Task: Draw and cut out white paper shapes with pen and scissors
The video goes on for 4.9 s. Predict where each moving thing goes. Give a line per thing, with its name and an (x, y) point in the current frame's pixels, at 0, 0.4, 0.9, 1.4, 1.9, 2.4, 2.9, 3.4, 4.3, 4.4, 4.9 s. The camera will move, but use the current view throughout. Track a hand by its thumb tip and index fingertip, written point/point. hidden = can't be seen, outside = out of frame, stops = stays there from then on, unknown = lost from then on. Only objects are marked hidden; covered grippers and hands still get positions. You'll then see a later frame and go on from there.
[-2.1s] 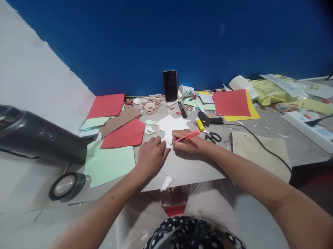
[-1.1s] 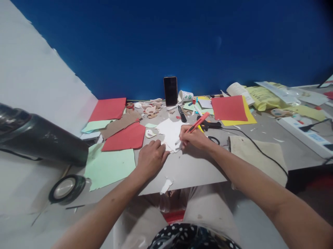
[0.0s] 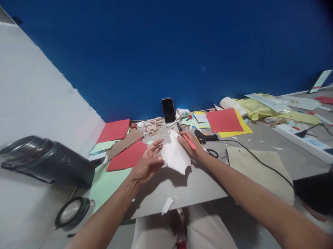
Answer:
red craft knife: (189, 141) (190, 142) (189, 138) (186, 138) (180, 150) (180, 149) (178, 142) (172, 134) (167, 143) stops
white sheet with cut edges: (176, 153) (178, 153) (175, 149) (166, 147) (164, 145) stops
small white cutout piece: hidden (166, 154) (143, 149) (159, 140) (158, 140) (158, 142) (158, 143) stops
left hand: (165, 160)/(163, 141) (169, 158)/(169, 145) (143, 151)/(141, 146) (161, 139)/(156, 136) (159, 140)/(158, 137) (159, 139)/(158, 139) (160, 140)/(160, 140) (161, 140)/(161, 139) (163, 144)/(160, 140) stops
right hand: (179, 138)/(179, 135) (181, 134)/(181, 131) (182, 129)/(183, 123) (173, 135)/(171, 136) (178, 146)/(169, 137) (176, 143)/(171, 128) (172, 136)/(171, 139) (172, 135)/(174, 143) (170, 143)/(176, 149) stops

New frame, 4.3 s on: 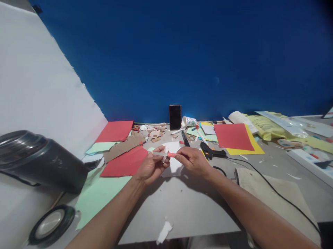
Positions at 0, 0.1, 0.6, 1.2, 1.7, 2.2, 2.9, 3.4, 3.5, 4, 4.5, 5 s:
red craft knife: (172, 155) (172, 154) (172, 155) (173, 155) (174, 154) (175, 154) (194, 134) (188, 144) (187, 143) (186, 144) (175, 156) (176, 154)
small white cutout piece: (165, 154) (165, 155) (165, 154) (165, 155) (166, 156) (165, 158) (169, 156) (172, 155) (172, 154) (174, 159) (167, 151) (168, 157)
left hand: (168, 156)/(165, 150) (168, 155)/(165, 151) (169, 156)/(166, 151) (168, 156)/(166, 152) (168, 155)/(165, 152) (167, 155)/(165, 153) (171, 155)/(166, 151) (175, 160)/(171, 155) (174, 159)/(171, 156) (173, 157)/(174, 158) (168, 157)/(165, 148) (169, 157)/(166, 149)
right hand: (175, 156)/(181, 163) (176, 154)/(182, 162) (176, 156)/(181, 163) (177, 156)/(180, 162) (177, 155)/(180, 160) (180, 153)/(181, 159) (187, 141)/(185, 146) (177, 155)/(179, 153) (176, 155)/(179, 152) (177, 157)/(177, 154) (178, 155)/(181, 163) (178, 153)/(182, 161)

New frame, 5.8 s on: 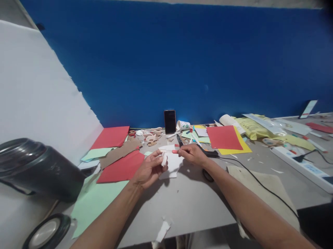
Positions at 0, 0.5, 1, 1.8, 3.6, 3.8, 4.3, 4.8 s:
red craft knife: (175, 151) (177, 146) (181, 168) stops
small white cutout piece: (164, 160) (164, 159) (166, 164) (166, 166) hidden (167, 169) hidden hidden
printed paper cup: (183, 126) (183, 126) (183, 126) (186, 123) (203, 122) stops
left hand: (166, 158)/(164, 153) (168, 158)/(162, 154) (166, 166)/(165, 159) (166, 165)/(167, 163) (166, 162)/(168, 165) (164, 164)/(164, 161) (174, 129)/(164, 125) (174, 121)/(163, 119)
right hand: (177, 151)/(181, 158) (179, 148)/(181, 155) (187, 140)/(187, 143) (190, 126)/(189, 125) (160, 150)/(145, 152) (180, 129)/(180, 130) (187, 137)/(187, 138) (191, 137)/(190, 137)

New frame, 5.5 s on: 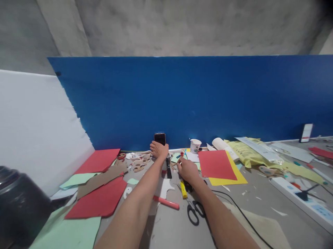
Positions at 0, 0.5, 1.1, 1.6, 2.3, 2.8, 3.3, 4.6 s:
red craft knife: (165, 202) (165, 202) (165, 202) (165, 202) (165, 202) (165, 202) (156, 197) (172, 182)
small white cutout piece: hidden hidden hidden hidden hidden hidden (140, 200) (142, 190)
left hand: (165, 145)/(155, 142) (165, 144)/(156, 142) (162, 203)/(160, 212) (145, 199)/(144, 210) (139, 199)/(143, 206) (140, 200)/(143, 207) (136, 192)/(139, 200) (145, 197)/(144, 193)
right hand: (179, 164)/(179, 165) (178, 165)/(179, 165) (178, 165)/(179, 166) (174, 159)/(180, 160) (161, 150)/(169, 149) (168, 145)/(172, 151) (160, 202)/(166, 197) (169, 185)/(168, 179)

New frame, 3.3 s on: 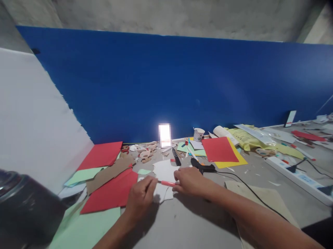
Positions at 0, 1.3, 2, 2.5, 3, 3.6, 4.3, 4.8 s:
red craft knife: (168, 184) (185, 168) (186, 169) (189, 165) (186, 169) (181, 172) (183, 169) (176, 167)
small white cutout piece: (158, 188) (158, 179) (169, 176) (168, 177) (170, 178) (168, 176) (171, 183) (165, 178)
left hand: (154, 181)/(156, 188) (163, 184)/(160, 181) (171, 179)/(168, 176) (170, 177)/(165, 174) (172, 182)/(168, 173) (169, 176)/(168, 174) (173, 184)/(171, 186) (168, 177)/(167, 173)
right hand: (175, 188)/(179, 182) (185, 171)/(182, 166) (175, 174)/(177, 173) (179, 164)/(181, 167) (176, 173)/(177, 173) (172, 185)/(176, 180) (176, 178)/(177, 180) (179, 168)/(177, 175)

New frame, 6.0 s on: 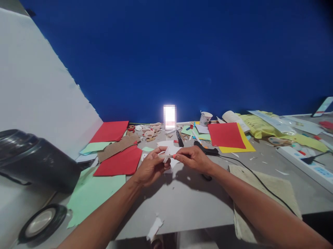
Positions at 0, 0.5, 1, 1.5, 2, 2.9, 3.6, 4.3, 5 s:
red craft knife: (173, 156) (175, 154) (176, 156) (189, 142) (185, 148) (175, 157) (175, 157) (177, 154) (177, 158)
left hand: (169, 156)/(168, 151) (168, 155)/(167, 151) (169, 156)/(168, 152) (171, 157)/(167, 150) (170, 153)/(172, 156) (171, 158)/(167, 152) stops
right hand: (175, 157)/(178, 164) (177, 154)/(180, 162) (176, 156)/(180, 163) (182, 146)/(182, 149) (176, 157)/(178, 155) (175, 157)/(181, 164) (176, 157)/(181, 163) (178, 154)/(184, 162) (178, 157)/(181, 165)

